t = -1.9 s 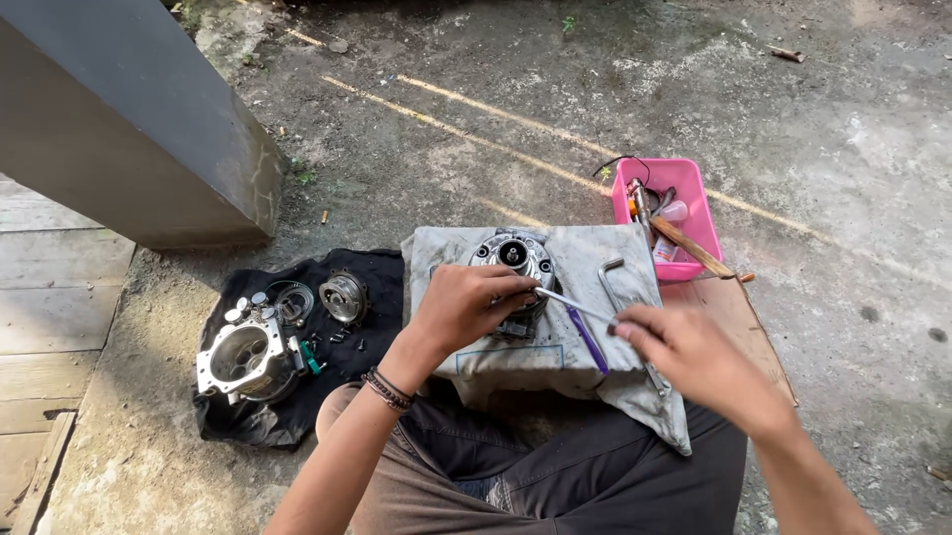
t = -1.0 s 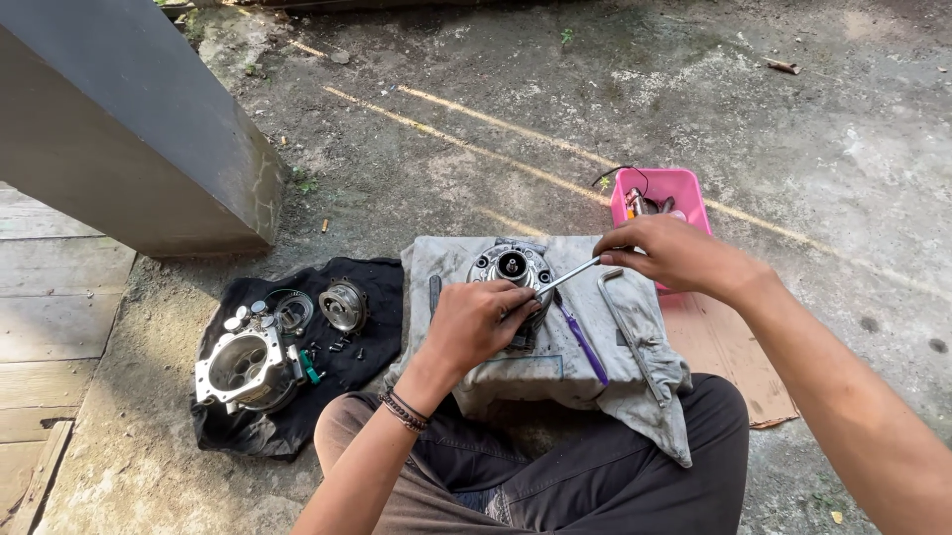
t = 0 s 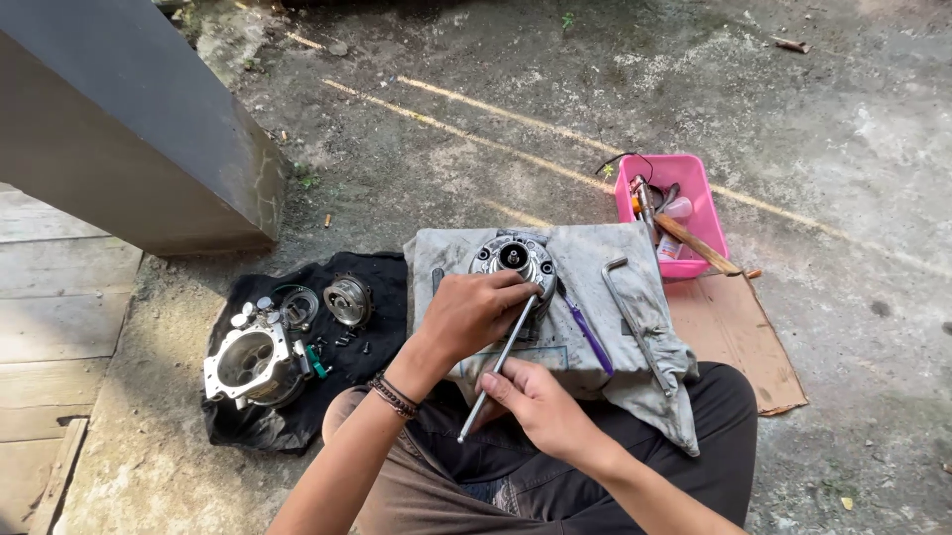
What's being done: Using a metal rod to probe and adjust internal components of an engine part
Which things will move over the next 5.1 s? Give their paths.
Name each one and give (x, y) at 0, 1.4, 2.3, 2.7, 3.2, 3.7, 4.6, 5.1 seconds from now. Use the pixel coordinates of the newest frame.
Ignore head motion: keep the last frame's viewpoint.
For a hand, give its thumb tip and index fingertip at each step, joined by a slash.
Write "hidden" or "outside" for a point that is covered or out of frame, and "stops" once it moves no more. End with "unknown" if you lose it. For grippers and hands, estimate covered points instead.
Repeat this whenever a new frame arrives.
long silver hex key: (498, 366) (583, 259) (549, 381) (481, 365) (601, 322) (596, 276) (596, 302) (480, 366)
right hand: (486, 381)/(479, 394) (602, 251)/(597, 250) (548, 401)/(551, 420) (467, 373)/(441, 383) (626, 334)/(614, 328) (618, 273)/(603, 273) (628, 309)/(619, 319) (465, 376)/(454, 386)

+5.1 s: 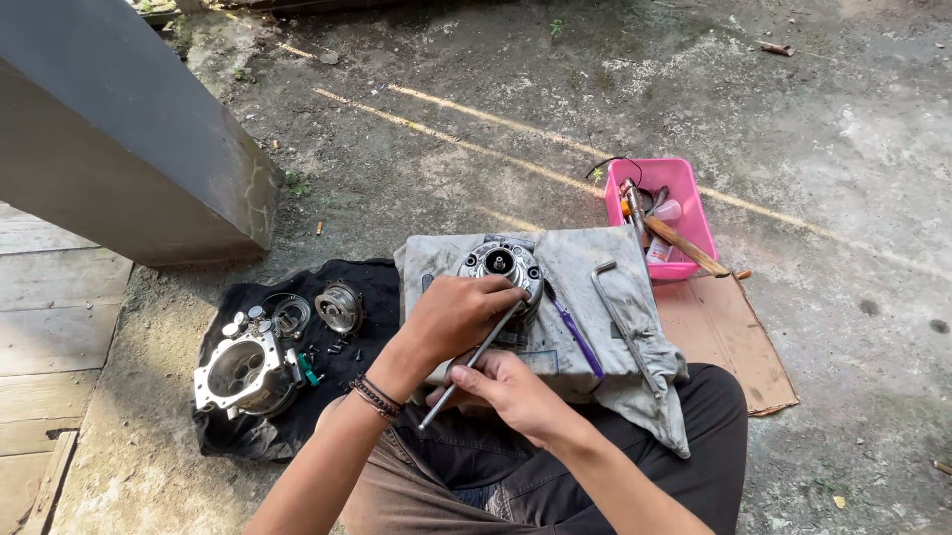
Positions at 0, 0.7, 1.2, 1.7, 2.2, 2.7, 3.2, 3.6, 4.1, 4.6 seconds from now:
long silver hex key: (472, 363) (591, 301) (578, 264) (554, 251) (553, 368) (489, 374) (515, 383) (593, 285) (569, 256) (549, 249)
left hand: (504, 310)/(521, 294) (519, 301)/(523, 299) (518, 299)/(521, 297) (517, 299)/(519, 298) (516, 307)/(519, 296) (502, 313)/(531, 294) (505, 308)/(528, 293) (523, 300)/(525, 295) stops
right hand: (456, 373)/(446, 384) (616, 307)/(606, 300) (599, 259)/(586, 260) (565, 239)/(561, 238) (555, 385)/(564, 410) (486, 373)/(470, 387) (508, 394)/(497, 408) (614, 288)/(603, 279) (592, 249)/(585, 247) (561, 237)/(556, 236)

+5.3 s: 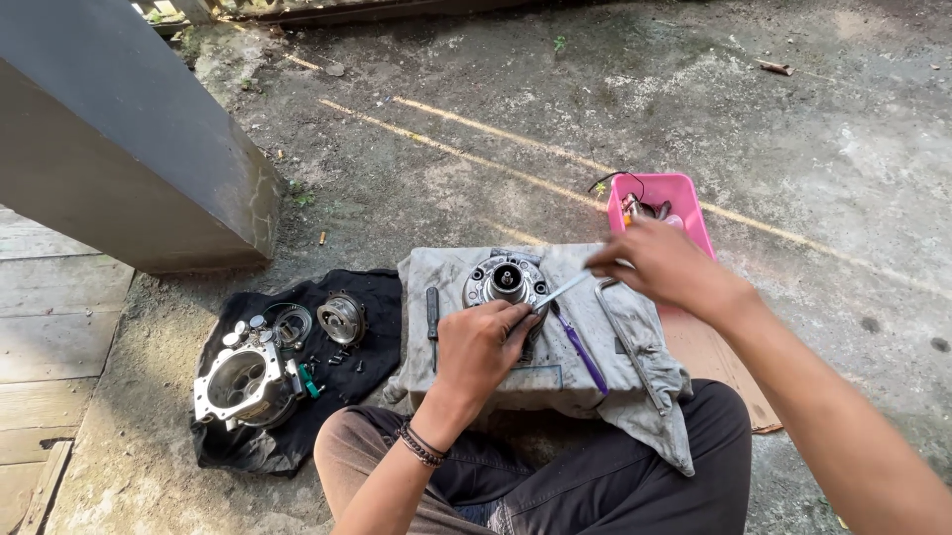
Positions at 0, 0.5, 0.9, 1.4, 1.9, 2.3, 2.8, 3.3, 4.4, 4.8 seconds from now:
long silver hex key: (577, 279) (502, 392) (494, 390) (604, 329) (593, 285) (562, 261) (568, 392) (494, 393) (580, 280) (554, 260)
left hand: (531, 318)/(531, 312) (505, 324)/(521, 309) (518, 324)/(534, 308) (524, 320)/(528, 322) (526, 315)/(529, 315) (530, 317)/(528, 315) (524, 326)/(527, 316) (517, 331)/(532, 313) (528, 318)/(532, 314) (526, 315)/(526, 315)
right hand: (600, 274)/(599, 271) (488, 408)/(483, 424) (473, 410)/(462, 430) (631, 341)/(623, 340) (615, 284)/(604, 280) (573, 251)/(569, 250) (573, 418)/(578, 440) (477, 410)/(465, 427) (596, 273)/(592, 277) (563, 256)/(559, 253)

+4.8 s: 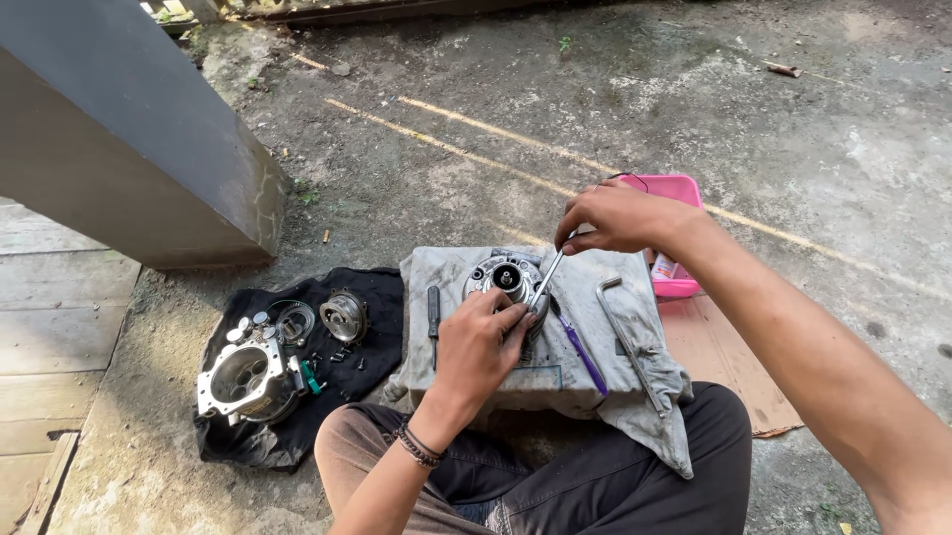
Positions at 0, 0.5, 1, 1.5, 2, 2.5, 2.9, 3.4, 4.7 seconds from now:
long silver hex key: (556, 260) (584, 288) (582, 363) (571, 359) (547, 390) (536, 391) (549, 391) (613, 393) hidden
left hand: (528, 314)/(528, 314) (515, 294)/(491, 231) (541, 302)/(536, 280) (534, 298)/(533, 284) (535, 299)/(531, 275) (533, 301)/(529, 274) (533, 298)/(526, 271) (539, 296)/(528, 273) (470, 246)/(506, 256)
right hand: (565, 255)/(561, 253) (604, 286)/(601, 279) (599, 390)/(602, 397) (569, 352)/(574, 378) (519, 395)/(539, 397) (508, 391)/(531, 395) (526, 383)/(536, 390) (605, 376)/(605, 402) (499, 317)/(555, 308)

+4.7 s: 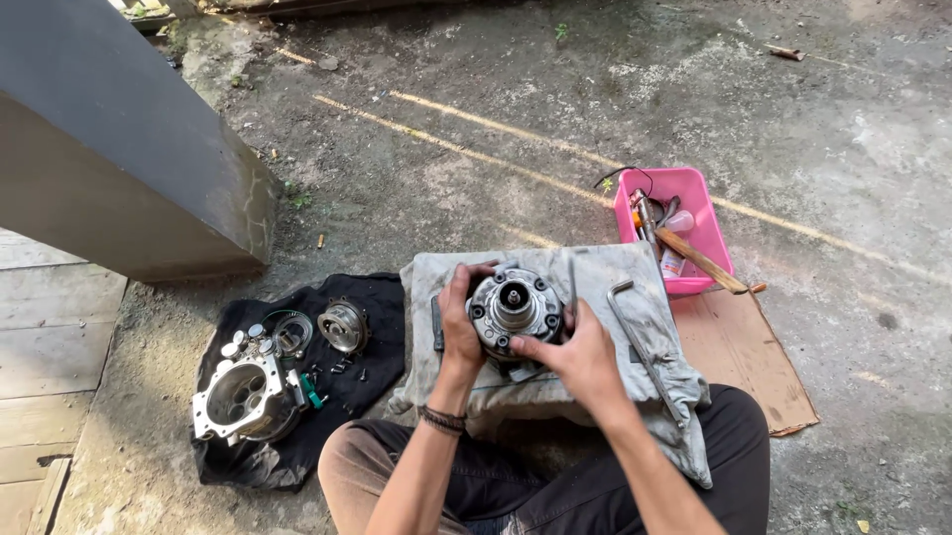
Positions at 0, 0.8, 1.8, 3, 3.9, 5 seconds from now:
long silver hex key: hidden (604, 295) (562, 302) (580, 324) (577, 395) (557, 285)
left hand: (464, 264)/(502, 271) (463, 325)/(447, 312) (522, 344)/(531, 333) (516, 349)/(528, 339) (512, 355)/(524, 338) (523, 337)/(527, 332)
right hand: (498, 337)/(555, 324) (587, 302)/(593, 304) (566, 304)/(567, 296) (582, 326)/(587, 333) (581, 408)/(560, 404) (569, 279)/(562, 275)

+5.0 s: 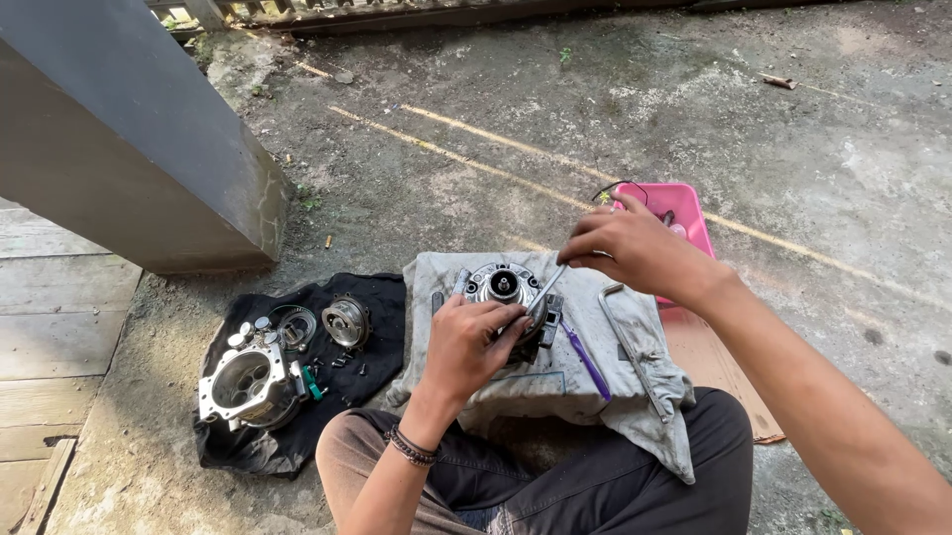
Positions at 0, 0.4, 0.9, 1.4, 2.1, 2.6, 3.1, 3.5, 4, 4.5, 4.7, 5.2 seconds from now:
long silver hex key: (559, 272) (570, 281) (477, 386) (520, 411) (590, 302) (554, 271) (540, 406) (482, 394) (596, 332) (588, 298) (577, 283) (588, 294)
left hand: (524, 316)/(529, 312) (523, 318)/(527, 315) (509, 338)/(527, 317) (516, 334)/(538, 319) (527, 319)/(531, 317) (526, 320)/(529, 314) (513, 336)/(524, 319) (515, 341)/(534, 318) (517, 324)/(527, 322) stops
right hand: (571, 267)/(565, 263) (588, 278)/(585, 275) (467, 388)/(453, 407) (514, 417)/(494, 420) (607, 306)/(600, 300) (564, 265)/(559, 259) (536, 415)/(537, 430) (472, 400)/(463, 410) (618, 343)/(610, 333) (607, 302)/(600, 294) (592, 283)/(589, 278) (602, 293)/(603, 293)

